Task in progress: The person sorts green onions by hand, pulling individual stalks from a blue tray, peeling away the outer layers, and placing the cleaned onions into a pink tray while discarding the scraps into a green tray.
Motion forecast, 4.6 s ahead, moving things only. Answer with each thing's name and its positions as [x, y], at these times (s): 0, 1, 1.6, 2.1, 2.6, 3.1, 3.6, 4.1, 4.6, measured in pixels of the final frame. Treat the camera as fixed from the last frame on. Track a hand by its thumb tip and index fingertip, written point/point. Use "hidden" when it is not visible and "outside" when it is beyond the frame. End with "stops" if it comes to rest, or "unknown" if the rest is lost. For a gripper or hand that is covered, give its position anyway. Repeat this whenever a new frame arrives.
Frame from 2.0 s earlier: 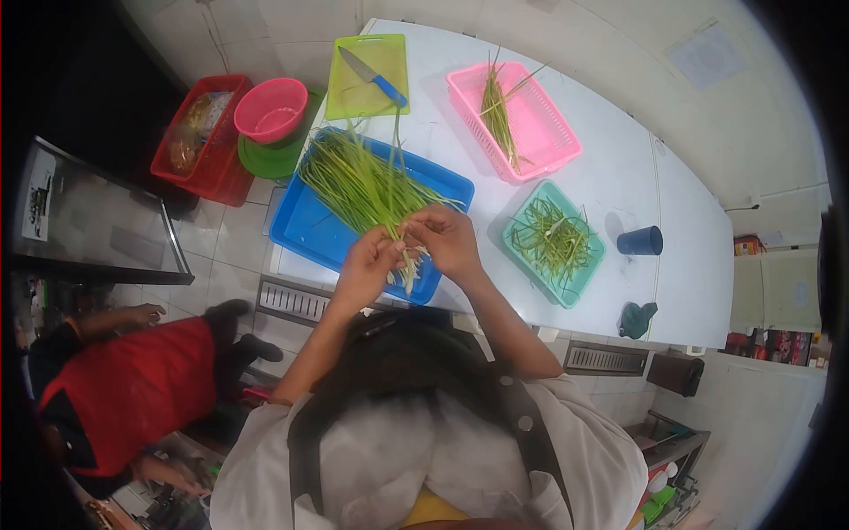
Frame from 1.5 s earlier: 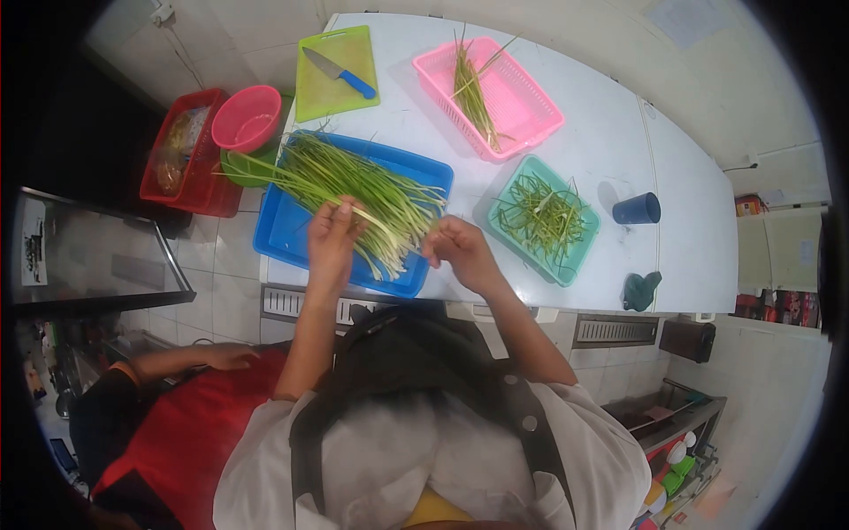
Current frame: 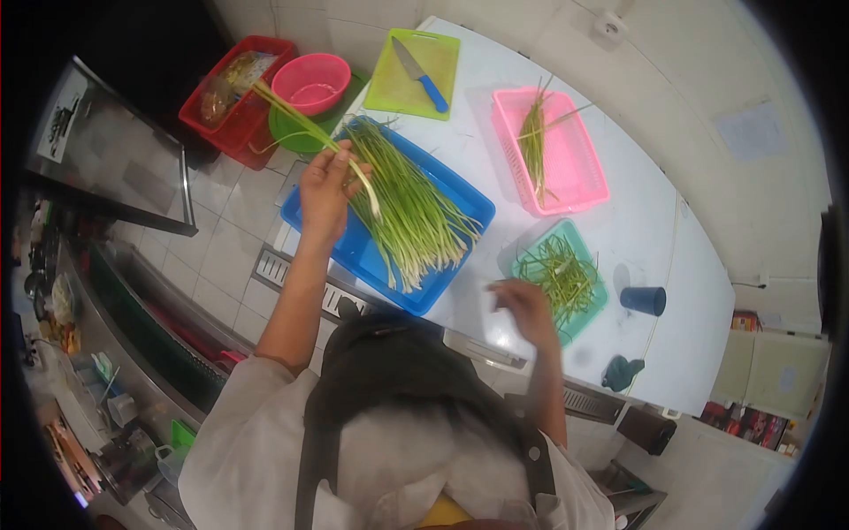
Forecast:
green onion: [325, 140] [464, 216] [429, 221] [400, 274] [357, 252] [473, 213] [549, 145] hidden hidden
left hand: [345, 153]/[348, 145] [435, 246]/[444, 258] [404, 228]/[404, 239] [396, 284]/[387, 287] [351, 218]/[346, 249] [471, 173]/[494, 178] [367, 224]/[372, 217] [363, 226]/[369, 222] [393, 206]/[394, 193]
right hand: [500, 295]/[491, 289] [443, 234]/[445, 228] [499, 201]/[525, 186] [406, 304]/[407, 300] [597, 287]/[560, 303] [470, 259]/[462, 244] [547, 151]/[552, 146] [403, 219]/[409, 201] [413, 209]/[412, 198]

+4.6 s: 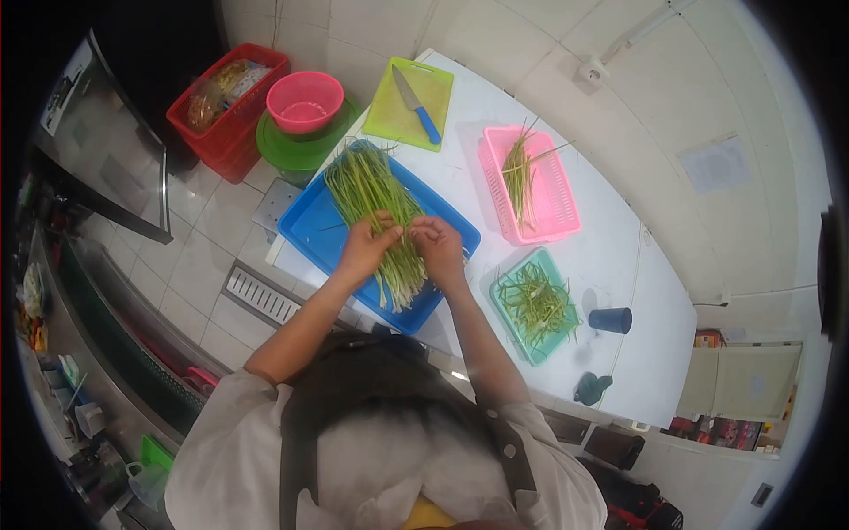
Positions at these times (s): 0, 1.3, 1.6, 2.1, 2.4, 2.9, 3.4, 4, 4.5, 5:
green onion: [403, 223] [399, 230] [372, 235] [371, 200] [467, 238] [457, 256] [431, 231] [532, 191] hidden hidden
left hand: [399, 228]/[399, 216] [398, 225]/[406, 219] [374, 209]/[376, 194] [372, 179]/[389, 173] [465, 245]/[472, 254] [454, 268]/[459, 277] [422, 246]/[423, 256] [469, 296]/[467, 278] [417, 309]/[420, 304] [400, 241]/[399, 226]
right hand: [415, 232]/[414, 222] [407, 248]/[405, 240] [400, 281]/[395, 281] [547, 300]/[546, 290] [482, 270]/[472, 262] [500, 243]/[494, 244] [587, 272]/[580, 272] [523, 218]/[515, 219] [389, 259]/[393, 253] [412, 239]/[412, 237]

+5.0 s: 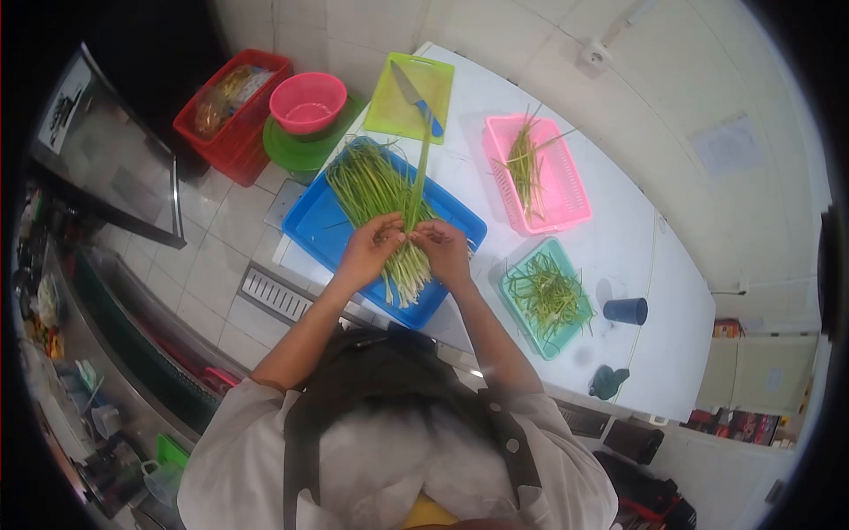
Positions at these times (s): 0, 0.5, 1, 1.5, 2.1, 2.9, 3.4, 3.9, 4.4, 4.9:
green onion: [417, 196] [400, 217] [380, 178] [414, 199] [405, 200] [424, 219] [447, 223] [498, 250] [449, 266] [457, 326]
left hand: [400, 235]/[399, 220] [395, 212]/[400, 215] [383, 193]/[389, 189] [441, 223]/[436, 213] [440, 248]/[429, 219] [457, 253]/[440, 206] [458, 270]/[464, 241] [460, 275]/[464, 275] [433, 267]/[435, 262] [459, 327]/[435, 331]
right hand: [413, 233]/[414, 231] [432, 238]/[430, 240] [561, 289]/[561, 279] [452, 263]/[451, 255] [449, 269]/[449, 267] [466, 269]/[467, 259] [551, 284]/[554, 265] [483, 258]/[479, 255] [465, 274]/[469, 248] [476, 326]/[459, 344]

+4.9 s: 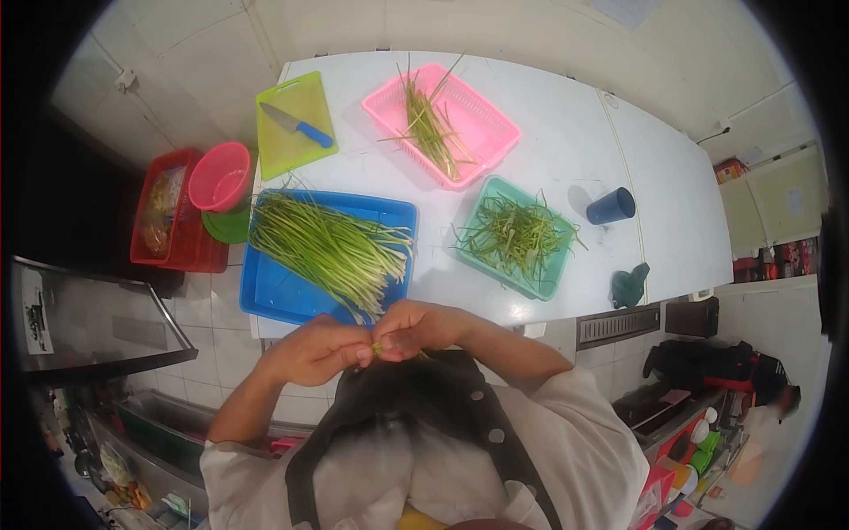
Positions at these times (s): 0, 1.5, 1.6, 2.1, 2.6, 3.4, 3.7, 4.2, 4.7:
green onion: hidden [315, 255] [312, 257] [316, 231] [287, 250] [272, 248] [345, 247] [268, 254] [324, 224]
left hand: [371, 351]/[360, 360] [314, 281]/[317, 273] [308, 269]/[310, 260] [321, 255]/[322, 248] [294, 250]/[301, 246] [260, 234]/[273, 225] [345, 238]/[360, 242] [259, 245]/[266, 245] [322, 223]/[333, 214]
right hand: [388, 341]/[394, 359] [325, 259]/[332, 247] [328, 265]/[331, 253] [327, 249]/[327, 241] [324, 240]/[324, 240] [502, 216]/[506, 211] [371, 248]/[360, 258] [382, 285]/[383, 297] [452, 245]/[453, 225]

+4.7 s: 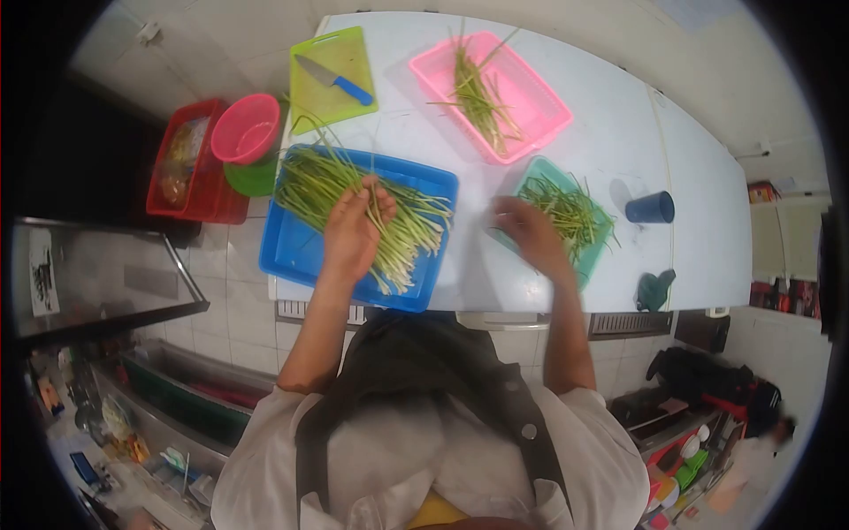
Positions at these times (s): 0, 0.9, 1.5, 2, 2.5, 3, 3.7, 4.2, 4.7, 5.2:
green onion: [363, 188] [416, 227] [409, 304] [390, 272] [445, 263] [499, 100] hidden hidden hidden hidden
green onion: hidden hidden hidden hidden hidden hidden [382, 197] [356, 203] [354, 208] [426, 209]
left hand: [362, 187]/[374, 179] [407, 236]/[411, 244] [409, 293]/[396, 311] [387, 224]/[389, 250] [440, 199]/[445, 222] [466, 186]/[454, 161] [335, 250]/[341, 242] [354, 219]/[352, 205] [357, 228]/[359, 217] [400, 239]/[407, 238]
right hand: [498, 226]/[500, 204] [443, 195]/[460, 165] [513, 253]/[501, 265] [591, 212]/[603, 201] [560, 228]/[561, 216] [492, 124]/[496, 113] [389, 203]/[390, 186] [369, 229]/[374, 210] [366, 235]/[366, 210] [415, 230]/[411, 213]

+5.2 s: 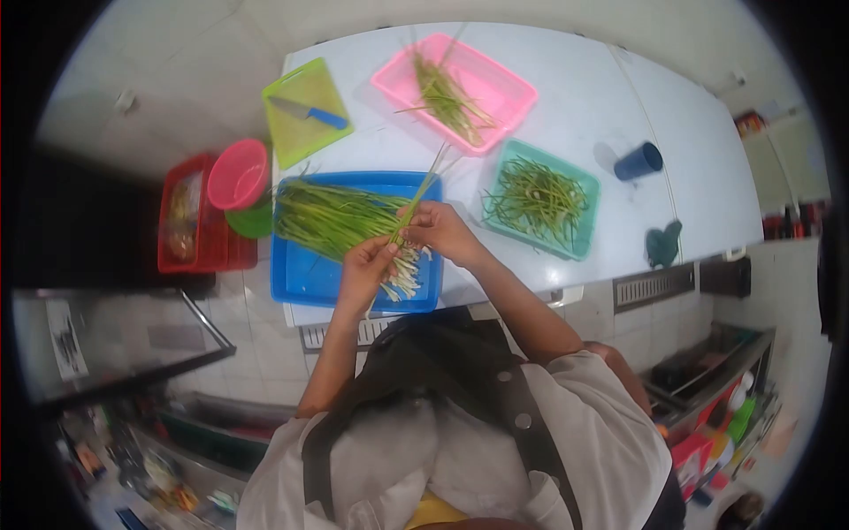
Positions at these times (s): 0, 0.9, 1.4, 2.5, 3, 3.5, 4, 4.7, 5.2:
green onion: [411, 212] [359, 215] [378, 246] [371, 233] [431, 236] [411, 237] [330, 233] [432, 92] hidden
left hand: [392, 245]/[400, 243] [356, 220]/[365, 221] [377, 255]/[374, 261] [365, 215]/[368, 200] [425, 220]/[431, 219] [392, 219]/[394, 221] [310, 220]/[313, 215] [383, 230]/[384, 221] [335, 258]/[337, 253]
right hand: [405, 234]/[398, 219] [405, 214]/[403, 196] [397, 251]/[397, 244] [509, 199]/[510, 167] [440, 206]/[440, 214] [440, 203]/[437, 215] [507, 240]/[511, 247] [450, 109]/[444, 106] [368, 241]/[370, 226]

